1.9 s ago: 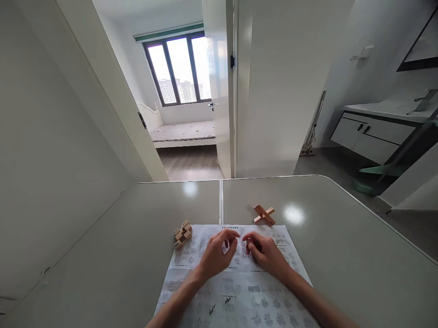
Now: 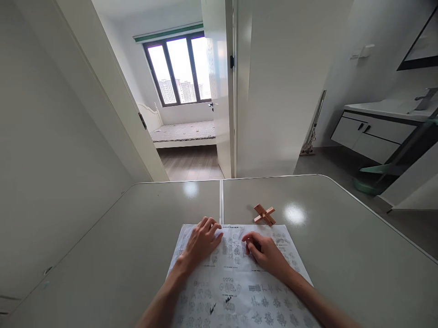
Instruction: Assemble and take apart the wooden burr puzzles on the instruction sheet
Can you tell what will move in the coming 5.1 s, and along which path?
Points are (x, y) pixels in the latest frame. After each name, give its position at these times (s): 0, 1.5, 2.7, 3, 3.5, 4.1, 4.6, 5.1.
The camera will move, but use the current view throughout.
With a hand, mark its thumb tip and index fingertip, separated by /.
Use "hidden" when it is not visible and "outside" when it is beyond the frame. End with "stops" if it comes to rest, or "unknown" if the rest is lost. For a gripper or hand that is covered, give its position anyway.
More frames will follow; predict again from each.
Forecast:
light wooden burr puzzle: hidden (216, 241) (230, 251) (230, 252) (229, 254) (232, 258) (233, 256) (233, 254)
left hand: (202, 229)/(204, 226) (193, 218)/(194, 224) (206, 224)/(208, 228) (207, 224)/(209, 230) (206, 224)/(209, 232) (211, 231)/(216, 235) (216, 236)/(217, 234) (213, 231)/(212, 227)
right hand: (229, 237)/(224, 240) (229, 239)/(224, 241) (229, 238)/(224, 241) (225, 243)/(222, 242) (221, 264)/(218, 253) (223, 253)/(218, 243) (223, 252)/(219, 247) (220, 261)/(215, 253)

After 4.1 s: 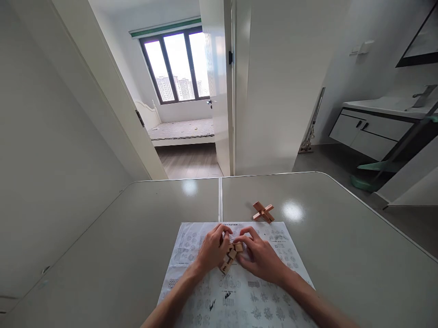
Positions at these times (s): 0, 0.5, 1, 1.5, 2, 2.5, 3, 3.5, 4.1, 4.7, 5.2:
light wooden burr puzzle: (231, 255) (232, 253) (231, 251) (232, 246) (232, 242) (232, 242) (232, 241) (231, 240) (233, 239) stops
left hand: (209, 229)/(215, 233) (215, 234)/(216, 232) (211, 228)/(211, 225) (213, 232)/(212, 228) (210, 229)/(209, 224) (207, 228)/(211, 228) (207, 227)/(211, 229) (207, 230)/(212, 223) (211, 233)/(215, 229) (218, 241)/(221, 223) (218, 240)/(222, 223)
right hand: (222, 250)/(217, 241) (222, 249)/(218, 245) (219, 258)/(214, 251) (219, 255)/(220, 249) (220, 244)/(222, 241) (220, 245)/(222, 241) (220, 244)/(222, 241) (220, 244)/(222, 241) (220, 242)/(223, 240) (223, 237)/(225, 237) (223, 237)/(225, 236)

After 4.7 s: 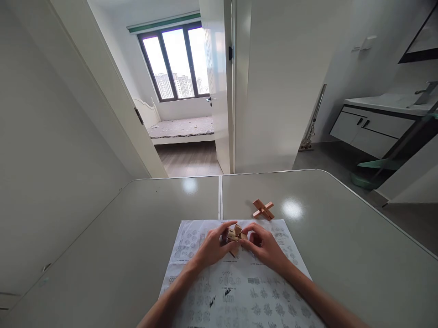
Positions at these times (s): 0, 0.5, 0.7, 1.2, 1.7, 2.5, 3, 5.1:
left hand: (218, 238)/(220, 220) (218, 237)/(221, 220) (218, 237)/(221, 220) (219, 237)/(221, 223) (220, 240)/(221, 223) (222, 250)/(220, 222) (221, 251)/(220, 223) (220, 235)/(224, 229)

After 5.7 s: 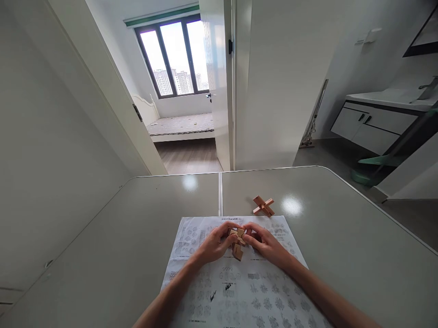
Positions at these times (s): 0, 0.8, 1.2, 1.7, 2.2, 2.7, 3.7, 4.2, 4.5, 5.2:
light wooden burr puzzle: (237, 236) (236, 236) (237, 237) (239, 238) (239, 239) (240, 239) (240, 236) (228, 218) (223, 215) (221, 214)
left hand: (220, 231)/(224, 226) (220, 229)/(221, 227) (221, 229)/(221, 228) (219, 229)/(221, 230) (220, 229)/(222, 232) (219, 230)/(221, 233) (231, 248)/(226, 224) (216, 223)/(212, 212) (211, 216)/(208, 210) (213, 218)/(203, 203)
right hand: (224, 231)/(222, 232) (222, 233)/(219, 235) (223, 231)/(219, 235) (225, 230)/(224, 238) (225, 231)/(224, 238) (224, 231)/(226, 240) (228, 222)/(228, 236) (230, 219)/(225, 227) (221, 241)/(219, 224) (223, 260)/(218, 227)

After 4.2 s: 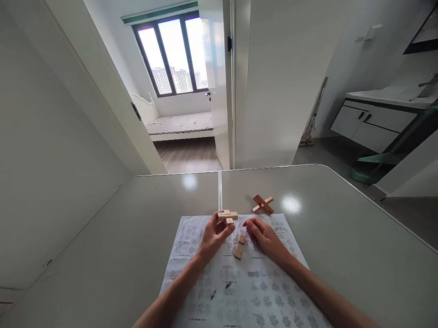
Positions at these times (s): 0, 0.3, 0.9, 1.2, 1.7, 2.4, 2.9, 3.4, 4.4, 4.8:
light wooden burr puzzle: (227, 217) (222, 214) (221, 212) (222, 213) (226, 215) (237, 224) (240, 227) (241, 229) stops
notched wooden puzzle piece: (240, 247) (240, 247) (240, 247) (239, 242) (244, 224) (247, 231) (246, 233) (246, 231) hidden hidden
left hand: (216, 221)/(212, 211) (211, 214)/(208, 209) (212, 217)/(203, 202) (214, 219)/(203, 202) (216, 222)/(208, 205) (225, 236)/(217, 211) (228, 241)/(221, 214) (229, 242)/(223, 216) (227, 243)/(224, 219) (224, 240)/(222, 218)
right hand: (229, 218)/(225, 225) (220, 239)/(218, 223) (222, 259)/(218, 226) (223, 250)/(220, 231) (229, 227)/(228, 212) (232, 224)/(220, 216) (231, 227)/(218, 220) (232, 223)/(221, 221) (228, 228)/(223, 225) (225, 231)/(221, 222)

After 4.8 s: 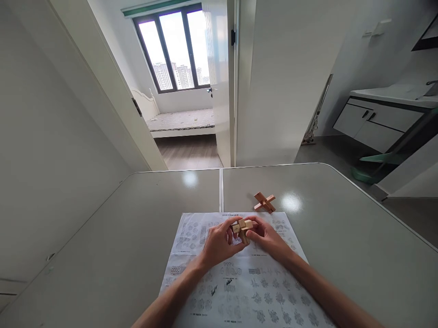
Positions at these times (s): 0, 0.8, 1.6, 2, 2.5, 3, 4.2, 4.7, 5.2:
light wooden burr puzzle: (242, 229) (239, 225) (243, 235) (242, 233) (248, 217) (256, 212) stops
left hand: (225, 237)/(223, 216) (228, 234)/(220, 214) (229, 248)/(226, 222) (231, 246)/(226, 220) (222, 225)/(218, 209) (219, 219)/(219, 213) (219, 217)/(221, 218) stops
right hand: (226, 228)/(222, 219) (231, 220)/(222, 212) (230, 227)/(238, 240) (231, 222)/(241, 241) (236, 213)/(231, 226) (238, 210)/(236, 216) (238, 209)/(235, 216) (237, 208)/(233, 217) (230, 217)/(226, 224)

